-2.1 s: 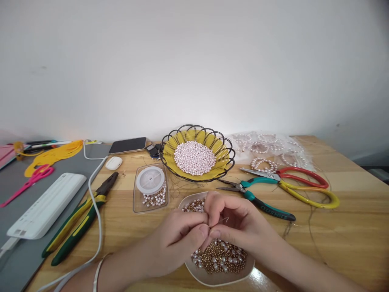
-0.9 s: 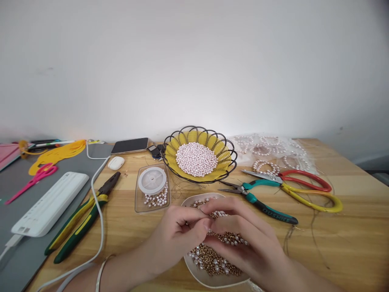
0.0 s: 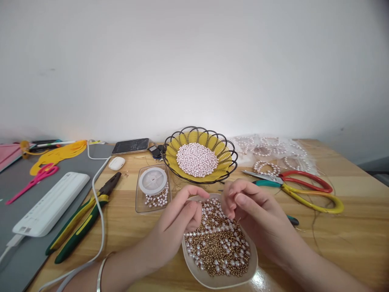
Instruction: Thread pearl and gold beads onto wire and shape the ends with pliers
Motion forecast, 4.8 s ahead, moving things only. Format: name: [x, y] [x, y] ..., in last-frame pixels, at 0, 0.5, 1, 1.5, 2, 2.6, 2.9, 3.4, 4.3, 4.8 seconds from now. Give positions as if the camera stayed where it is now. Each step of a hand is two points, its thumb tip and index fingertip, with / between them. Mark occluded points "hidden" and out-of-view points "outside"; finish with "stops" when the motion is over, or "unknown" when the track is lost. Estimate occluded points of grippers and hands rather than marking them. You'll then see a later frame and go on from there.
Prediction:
wire strand of pearl and gold beads: [210, 231] [197, 229] [204, 217] [204, 214] [206, 217] [206, 217] [209, 221] [210, 223] [211, 226] [205, 213]
left hand: [196, 199]/[208, 204] [194, 197]/[207, 184] [194, 193]/[209, 196] [207, 213]/[210, 201] [211, 220]/[206, 215] [214, 222]/[211, 220] [216, 227]/[213, 222] [218, 229]/[217, 225] [219, 232]/[217, 228] [209, 215]/[205, 214]
right hand: [234, 194]/[231, 199] [210, 230]/[215, 233] [216, 212]/[222, 227] [218, 209]/[224, 227] [220, 216]/[225, 228] [220, 199]/[221, 210] [220, 220]/[224, 217] [218, 225]/[225, 224] [215, 222]/[224, 223] [215, 204]/[213, 210]

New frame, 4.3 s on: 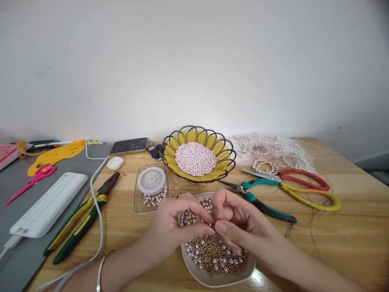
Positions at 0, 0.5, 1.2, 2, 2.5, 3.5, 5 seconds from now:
wire strand of pearl and gold beads: [209, 225] [203, 212] [202, 210] [199, 204] [203, 209] [205, 215] [207, 220]
left hand: [217, 231]/[215, 227] [207, 214]/[203, 213] [207, 214]/[202, 213] [204, 207]/[197, 206] [208, 212]/[204, 210] [211, 222]/[206, 219] [217, 226]/[210, 224]
right hand: [213, 221]/[222, 222] [213, 203]/[211, 209] [211, 208]/[214, 216] [220, 205]/[223, 219] [224, 207]/[221, 217] [213, 210]/[215, 220] [207, 216]/[216, 229]

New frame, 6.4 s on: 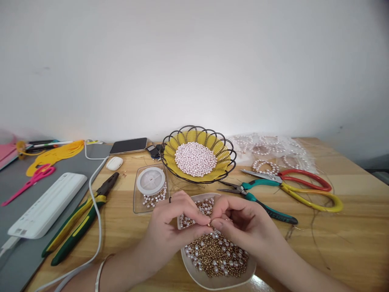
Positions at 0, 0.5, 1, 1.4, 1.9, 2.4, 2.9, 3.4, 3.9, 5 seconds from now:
wire strand of pearl and gold beads: [208, 225] [206, 219] [208, 218] [212, 217] [214, 220] [215, 221] [214, 220] [213, 218] [210, 220] [213, 235]
left hand: [218, 231]/[210, 230] [213, 222]/[201, 221] [213, 221]/[206, 224] [209, 218]/[208, 222] [207, 216]/[208, 223] [209, 217]/[209, 223] [207, 214]/[206, 222] [215, 226]/[203, 219] [212, 231]/[207, 235] [212, 235]/[198, 244]
right hand: [205, 221]/[218, 230] [207, 217]/[213, 225] [208, 215]/[210, 221] [209, 218]/[209, 223] [212, 219]/[214, 227] [210, 219]/[212, 226] [214, 218]/[214, 230] [215, 215]/[210, 222] [213, 221]/[208, 227] [211, 235]/[218, 238]

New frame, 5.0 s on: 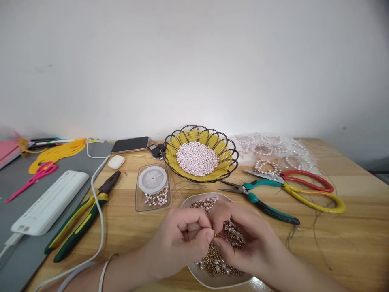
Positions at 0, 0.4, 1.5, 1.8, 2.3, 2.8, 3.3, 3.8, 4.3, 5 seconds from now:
wire strand of pearl and gold beads: [215, 234] [216, 237] [215, 219] [216, 219] [211, 216] [206, 213] [205, 213] [209, 208] [208, 208] [202, 220]
left hand: [215, 234]/[200, 243] [215, 240]/[202, 247] [208, 211]/[187, 222] [203, 205]/[184, 218] [200, 194]/[179, 209] [197, 200]/[191, 221] [196, 203]/[194, 222] [197, 201]/[202, 205] [196, 200]/[203, 201] [216, 229]/[203, 219]
right hand: [213, 234]/[220, 237] [211, 240]/[219, 242] [216, 226]/[222, 225] [216, 225]/[220, 223] [213, 225]/[218, 224] [204, 219]/[210, 222] [207, 211]/[210, 221] [217, 199]/[216, 208] [213, 202]/[215, 212] [212, 208]/[216, 212]

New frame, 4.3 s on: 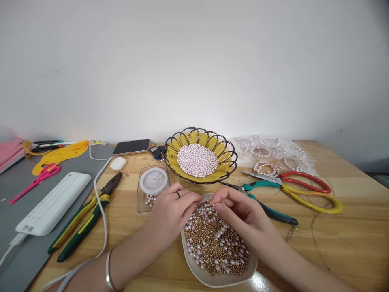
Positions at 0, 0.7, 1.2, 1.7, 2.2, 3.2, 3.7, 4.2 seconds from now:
wire strand of pearl and gold beads: [208, 208] [203, 219] [202, 209] [199, 211] [202, 213] [198, 220] [197, 224] [197, 224]
left hand: [196, 201]/[204, 201] [217, 228]/[203, 219] [205, 210]/[205, 210] [204, 212]/[204, 214] [212, 219]/[209, 219] [217, 227]/[212, 228] [211, 230]/[204, 232] [212, 229]/[203, 230]
right hand: [213, 201]/[216, 212] [212, 208]/[216, 212] [216, 195]/[218, 202] [208, 220]/[216, 207] [211, 203]/[218, 202] [214, 213]/[226, 216] [215, 214]/[240, 220] [215, 211]/[236, 217]

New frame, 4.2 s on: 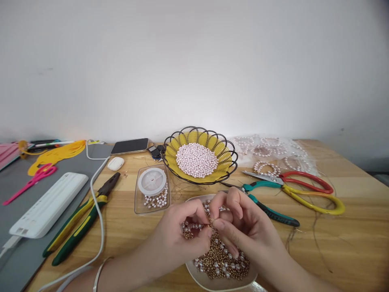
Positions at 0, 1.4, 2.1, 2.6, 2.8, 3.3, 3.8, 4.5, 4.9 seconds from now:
wire strand of pearl and gold beads: [196, 227] [201, 242] [200, 244] [199, 254] [200, 246] [197, 232] [201, 233] [198, 220] [194, 219]
left hand: [211, 232]/[202, 233] [220, 216]/[210, 234] [219, 217]/[212, 232] [224, 231]/[223, 252] [217, 220]/[217, 241] [202, 197]/[209, 210] [211, 205]/[215, 215] [221, 223]/[213, 223] [219, 224]/[212, 227]
right hand: [215, 214]/[237, 220] [214, 203]/[225, 206] [211, 209]/[210, 213] [215, 216]/[216, 222] [217, 202]/[216, 210] [218, 255]/[222, 258] [225, 244]/[221, 258] [221, 221]/[230, 227] [221, 227]/[218, 226]

